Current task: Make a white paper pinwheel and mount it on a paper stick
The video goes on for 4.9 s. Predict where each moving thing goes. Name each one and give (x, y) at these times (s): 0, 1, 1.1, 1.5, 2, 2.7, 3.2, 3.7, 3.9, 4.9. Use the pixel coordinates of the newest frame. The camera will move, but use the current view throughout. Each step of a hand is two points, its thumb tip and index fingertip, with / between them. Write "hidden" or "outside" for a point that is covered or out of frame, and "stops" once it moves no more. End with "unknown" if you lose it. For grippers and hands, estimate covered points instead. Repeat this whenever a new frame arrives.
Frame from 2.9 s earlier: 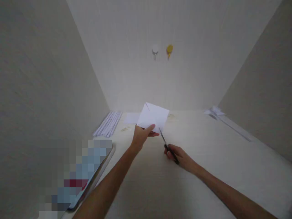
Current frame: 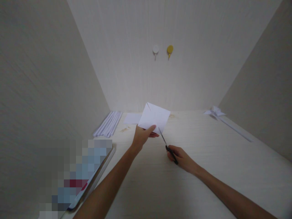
white paper square with diagonal slits: (154, 119) (154, 119) (154, 119) (154, 119) (156, 121) (160, 123) stops
left hand: (156, 126)/(156, 127) (156, 126)/(156, 128) (156, 126)/(156, 128) (156, 127)/(156, 128) (158, 127)/(158, 131) (162, 131)/(160, 133) stops

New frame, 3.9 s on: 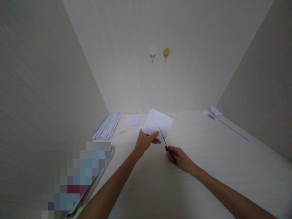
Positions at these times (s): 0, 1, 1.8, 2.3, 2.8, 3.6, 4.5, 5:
white paper square with diagonal slits: (158, 125) (158, 126) (156, 127) (151, 132) (149, 131) (167, 136) (159, 136) (161, 137)
black-handled scissors: (167, 148) (167, 148) (166, 149) (165, 152) (174, 138) (183, 137) (176, 139) (177, 139)
left hand: (160, 133)/(159, 134) (160, 133)/(159, 135) (144, 123)/(146, 127) (152, 131)/(150, 133) (151, 134)/(149, 130) (164, 142)/(167, 143) (162, 141)/(158, 135) unknown
right hand: (164, 152)/(170, 158) (165, 152)/(171, 158) (163, 154)/(170, 159) (162, 157)/(170, 160) (168, 143)/(171, 147) (173, 140)/(178, 144) (166, 146)/(170, 147) (169, 146)/(173, 147)

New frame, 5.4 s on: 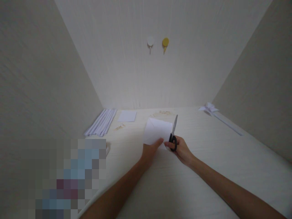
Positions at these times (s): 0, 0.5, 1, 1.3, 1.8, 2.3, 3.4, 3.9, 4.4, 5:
white paper square with diagonal slits: (158, 133) (153, 131) (153, 132) (153, 132) (154, 132) (155, 133) (156, 133) (147, 129) (138, 128) (139, 128)
black-handled scissors: (173, 136) (177, 132) (174, 136) (174, 137) (174, 136) (176, 136) (175, 136) (172, 135) (167, 147) (166, 148)
left hand: (162, 138)/(159, 134) (158, 136)/(152, 132) (157, 135)/(151, 132) (157, 136)/(151, 131) (158, 136)/(153, 132) (159, 136)/(155, 132) (161, 138)/(158, 134) (152, 133)/(150, 131) (145, 129)/(147, 129) (147, 129)/(147, 129)
right hand: (164, 143)/(167, 145) (170, 136)/(172, 139) (164, 147)/(167, 143) (162, 149)/(167, 144) (163, 146)/(167, 143) (163, 144)/(168, 142) (163, 143)/(169, 143) (164, 142)/(167, 143) (163, 153)/(174, 156) (163, 154)/(173, 156)

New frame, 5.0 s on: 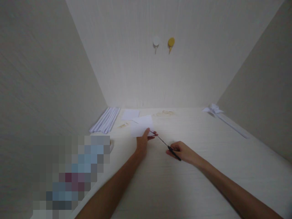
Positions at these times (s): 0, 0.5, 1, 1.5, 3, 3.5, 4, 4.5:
white paper square with diagonal slits: (142, 127) (142, 126) (142, 126) (143, 127) (142, 126) (142, 126) (144, 126) (161, 133)
black-handled scissors: (169, 147) (169, 147) (169, 147) (169, 148) (168, 147) (168, 147) (169, 143) (177, 134)
left hand: (150, 128)/(151, 128) (150, 128)/(150, 128) (151, 128)/(151, 128) (151, 128)/(151, 128) (150, 128)/(150, 128) (150, 128)/(151, 129) (152, 129)/(153, 130) (165, 139)/(164, 136)
right hand: (165, 153)/(176, 156) (165, 153)/(176, 156) (165, 153)/(176, 156) (165, 153)/(176, 156) (165, 152)/(175, 157) (165, 152)/(176, 156) (166, 148)/(174, 152) (168, 141)/(172, 142)

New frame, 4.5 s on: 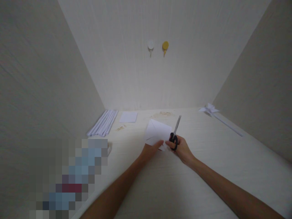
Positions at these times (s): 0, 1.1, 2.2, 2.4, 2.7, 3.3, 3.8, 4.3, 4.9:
white paper square with diagonal slits: (158, 134) (157, 133) (157, 133) (157, 133) (157, 133) (156, 132) (159, 127) (155, 130) (158, 132)
black-handled scissors: (174, 135) (173, 137) (174, 137) (174, 137) (173, 137) (173, 136) (186, 130) (181, 133) (174, 135)
left hand: (162, 140)/(162, 137) (162, 140)/(161, 144) (161, 140)/(161, 142) (161, 139)/(161, 141) (161, 139)/(161, 141) (160, 138)/(159, 139) (158, 137)/(158, 135) (160, 137)/(159, 140) (162, 138)/(160, 136)
right hand: (165, 142)/(169, 143) (165, 147)/(166, 144) (164, 148)/(170, 145) (164, 149)/(169, 145) (164, 150)/(169, 145) (165, 146)/(169, 144) (173, 134)/(177, 132) (170, 135)/(172, 137) (164, 143)/(165, 140)

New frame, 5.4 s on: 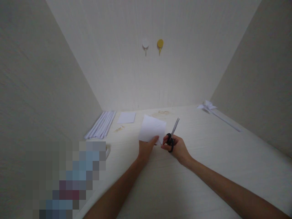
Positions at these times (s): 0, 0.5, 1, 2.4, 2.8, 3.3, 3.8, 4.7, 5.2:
white paper square with diagonal slits: (152, 130) (154, 131) (155, 131) (144, 129) (134, 130) (136, 131) (136, 130) (144, 130) (155, 132)
black-handled scissors: (171, 136) (173, 135) (172, 135) (168, 135) (162, 150) (163, 150) (163, 150) (166, 140) (172, 134)
left hand: (158, 136)/(156, 134) (159, 137)/(157, 135) (160, 138)/(158, 136) (152, 133)/(151, 133) (144, 130)/(146, 132) (146, 131)/(147, 132) (146, 130)/(147, 132) (152, 133)/(151, 133) (161, 139)/(161, 138)
right hand: (161, 147)/(164, 140) (162, 144)/(165, 137) (161, 143)/(167, 140) (162, 141)/(163, 142) (160, 154)/(168, 161) (159, 154)/(169, 162) (158, 154)/(168, 162) (161, 148)/(166, 150) (163, 144)/(167, 142)

